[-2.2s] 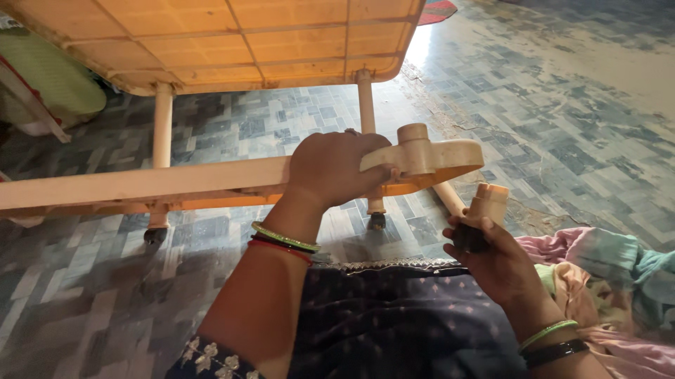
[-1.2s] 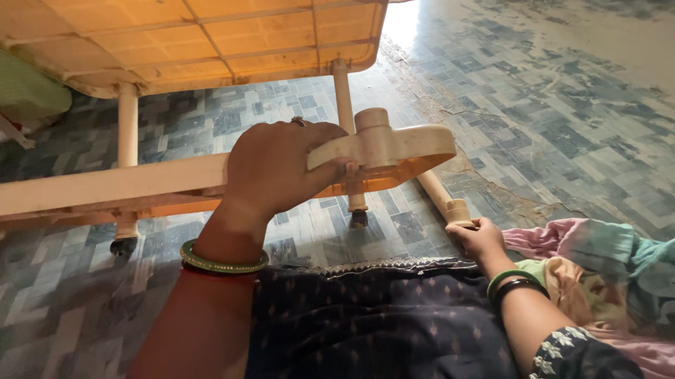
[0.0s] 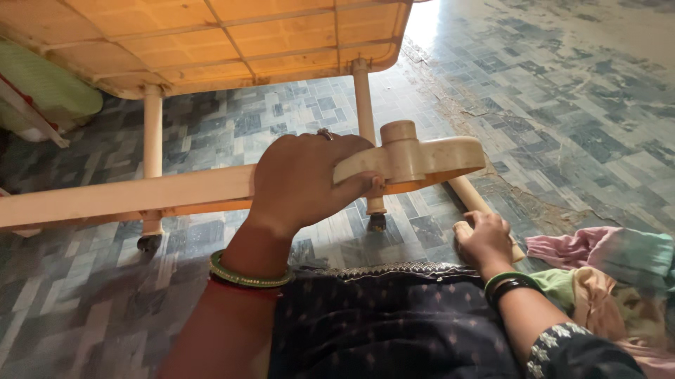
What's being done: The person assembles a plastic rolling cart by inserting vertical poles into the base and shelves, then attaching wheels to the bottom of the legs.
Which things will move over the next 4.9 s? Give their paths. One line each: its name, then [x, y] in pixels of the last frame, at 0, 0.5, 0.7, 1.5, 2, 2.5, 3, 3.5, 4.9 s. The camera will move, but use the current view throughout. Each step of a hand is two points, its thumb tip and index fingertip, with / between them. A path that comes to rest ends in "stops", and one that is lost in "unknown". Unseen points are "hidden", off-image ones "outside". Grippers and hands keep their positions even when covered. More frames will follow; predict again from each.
orange plastic cart with two shelves: [237, 132] [223, 136] [216, 138] [191, 144] [185, 157] [200, 152] [243, 142] [239, 140] [300, 107]
black caster wheel with beige socket: [464, 234] [453, 234] stops
left hand: [378, 180]/[373, 156] [384, 188]/[372, 157] [386, 197]/[377, 163] [337, 221]/[320, 182] [211, 262]/[174, 222] [169, 243]/[168, 224] [260, 220]/[259, 203] [275, 226]/[277, 196] [271, 197]/[252, 157]
right hand: [456, 226]/[468, 215] [450, 215]/[447, 206] [437, 228]/[435, 218] [378, 216]/[366, 190] [357, 235]/[369, 196] [419, 192]/[414, 179] [458, 174]/[452, 160] [303, 215]/[295, 195] [282, 187]/[275, 152]

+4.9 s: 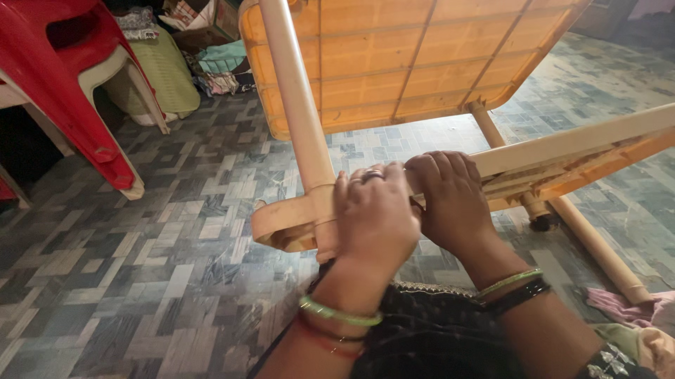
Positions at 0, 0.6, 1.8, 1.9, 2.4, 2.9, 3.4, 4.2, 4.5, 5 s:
orange plastic cart with two shelves: [443, 132] [427, 133] [427, 145] [428, 144] [426, 148] [426, 145] [418, 141] [421, 143] [418, 143] [424, 149]
black caster wheel with beige socket: [141, 255] [141, 255] [364, 249] [364, 250] [366, 253] [369, 249] [366, 244] [366, 248] [361, 247] [369, 250]
beige plastic pole: [295, 95] [295, 90] [325, 99] [328, 100] [330, 106] [328, 101] [326, 101] [325, 102] stops
left hand: [405, 198]/[395, 165] [330, 148]/[281, 121] [373, 152]/[325, 143] [375, 153]/[327, 144] [377, 153]/[327, 145] [375, 154]/[326, 143] [374, 157]/[327, 147] [374, 156]/[328, 148] [372, 155]/[327, 147] [366, 148]/[319, 140]
right hand: [405, 194]/[410, 164] [420, 190]/[417, 165] [400, 215]/[359, 230] [398, 214]/[353, 232] [380, 219]/[356, 229] [372, 224]/[359, 234] [382, 226]/[351, 238] [361, 231]/[355, 232] [391, 220]/[344, 232] [364, 269]/[387, 243]

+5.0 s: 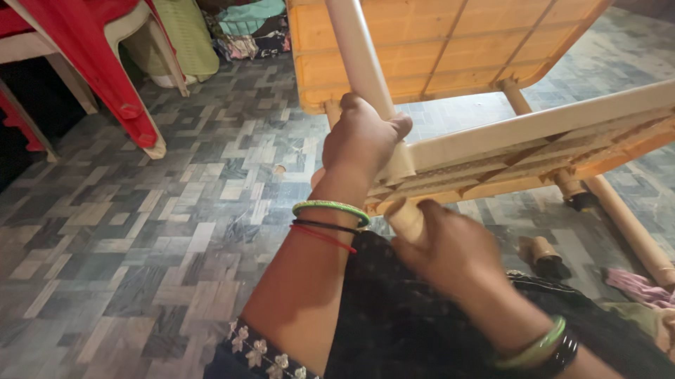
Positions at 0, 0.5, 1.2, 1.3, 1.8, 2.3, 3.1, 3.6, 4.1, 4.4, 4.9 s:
orange plastic cart with two shelves: [475, 121] [484, 122] [481, 138] [478, 136] [481, 126] [477, 125] [470, 144] stops
black caster wheel with beige socket: [409, 223] [432, 237] [472, 225] [476, 225] [491, 231] [505, 244] [522, 247] [546, 252] [533, 259] [517, 273] hidden
beige plastic pole: [362, 65] [367, 68] [374, 85] [370, 80] [363, 61] [350, 52] stops
left hand: [406, 120]/[355, 110] [408, 120]/[355, 110] [410, 125]/[356, 90] [412, 133]/[372, 80] [404, 119]/[386, 68] [375, 141]/[356, 73] [490, 232]/[482, 230] [546, 249]/[537, 244] [543, 260]/[536, 263] [523, 274]/[523, 283] [522, 262]/[530, 282]
right hand: [394, 245]/[418, 222] [408, 256]/[419, 234] [448, 226]/[449, 218] [454, 227]/[454, 220] [473, 230]/[471, 227] [482, 246]/[484, 240] [524, 243]/[513, 227] [543, 245]/[538, 237] [529, 262]/[543, 257] [512, 273]/[518, 272] [511, 275]/[514, 268]

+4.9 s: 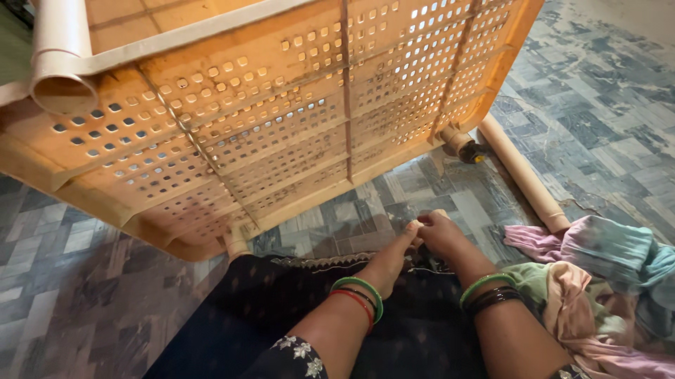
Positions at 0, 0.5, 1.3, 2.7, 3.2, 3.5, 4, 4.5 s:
orange plastic cart with two shelves: [290, 116] [290, 116] [290, 116] [307, 49] [282, 48] [237, 30] [261, 60] [238, 69]
beige plastic pole: [61, 25] [61, 25] [61, 25] [61, 25] [61, 25] [61, 25] [49, 7] outside
left hand: [412, 222]/[426, 237] [390, 222]/[405, 230] [336, 216]/[356, 221] [94, 38]/[69, 16] [89, 108]/[64, 63] [44, 113]/[81, 122] [98, 69]/[147, 70] [55, 119]/[127, 130]
right hand: [416, 227]/[421, 217] [399, 226]/[398, 220] [360, 243]/[350, 222] [118, 42]/outside [117, 94]/[161, 64] [112, 183]/[128, 100] [153, 258]/[133, 166] [201, 251]/[197, 232]

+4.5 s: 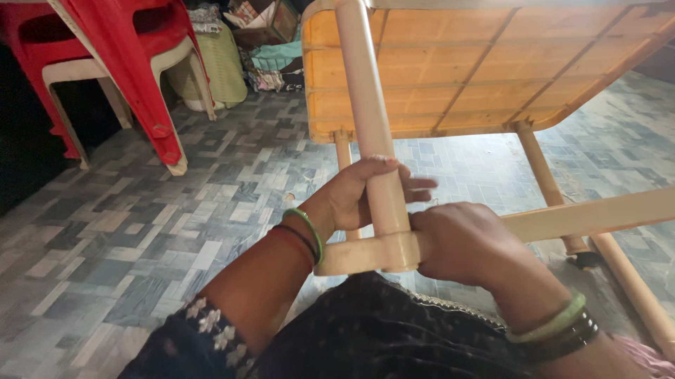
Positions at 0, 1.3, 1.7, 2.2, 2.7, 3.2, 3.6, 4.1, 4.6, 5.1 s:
orange plastic cart with two shelves: [480, 158] [484, 171] [483, 171] [484, 181] [481, 188] [483, 184] [477, 180] [477, 182] [476, 177] [484, 180]
beige plastic pole: [371, 116] [364, 130] [367, 133] [372, 150] [368, 155] [372, 150] [372, 149] [372, 150] [370, 151] [377, 149]
left hand: [393, 161]/[406, 174] [380, 165]/[402, 156] [398, 164]/[396, 167] [397, 157]/[405, 166] [393, 171]/[395, 179] [379, 171]/[398, 175] [398, 201]/[402, 195] [405, 187]/[405, 196] [388, 215]/[403, 211] [411, 192]/[407, 205]
right hand: [425, 256]/[418, 245] [417, 262]/[415, 258] [421, 268]/[420, 259] [425, 284]/[425, 276] [421, 297]/[425, 284] [419, 291]/[424, 282] [421, 291]/[423, 280] [420, 291]/[424, 281] [416, 297]/[423, 288] [424, 289]/[427, 278]

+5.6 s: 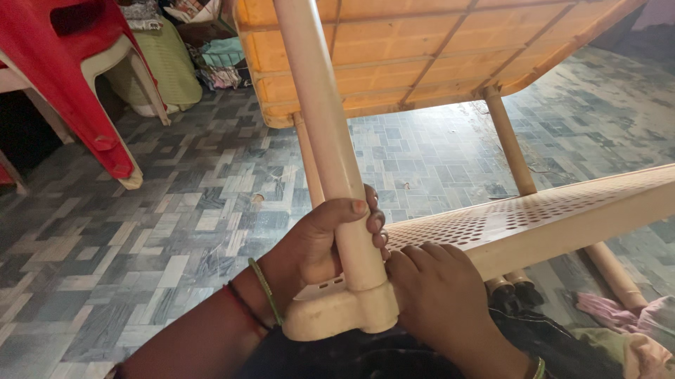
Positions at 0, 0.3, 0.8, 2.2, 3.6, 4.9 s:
orange plastic cart with two shelves: [438, 163] [439, 164] [438, 163] [430, 159] [407, 166] [416, 168]
beige plastic pole: [330, 142] [335, 140] [333, 141] [327, 132] [337, 148] [340, 157]
left hand: [364, 207]/[372, 201] [373, 197]/[375, 199] [374, 305]/[343, 270] [380, 319]/[337, 292] [379, 306]/[348, 272] [381, 345]/[344, 312]
right hand: [392, 283]/[394, 269] [395, 282]/[398, 271] [391, 316]/[378, 252] [309, 208]/[342, 183] [343, 237]/[337, 204] [335, 217]/[322, 203]

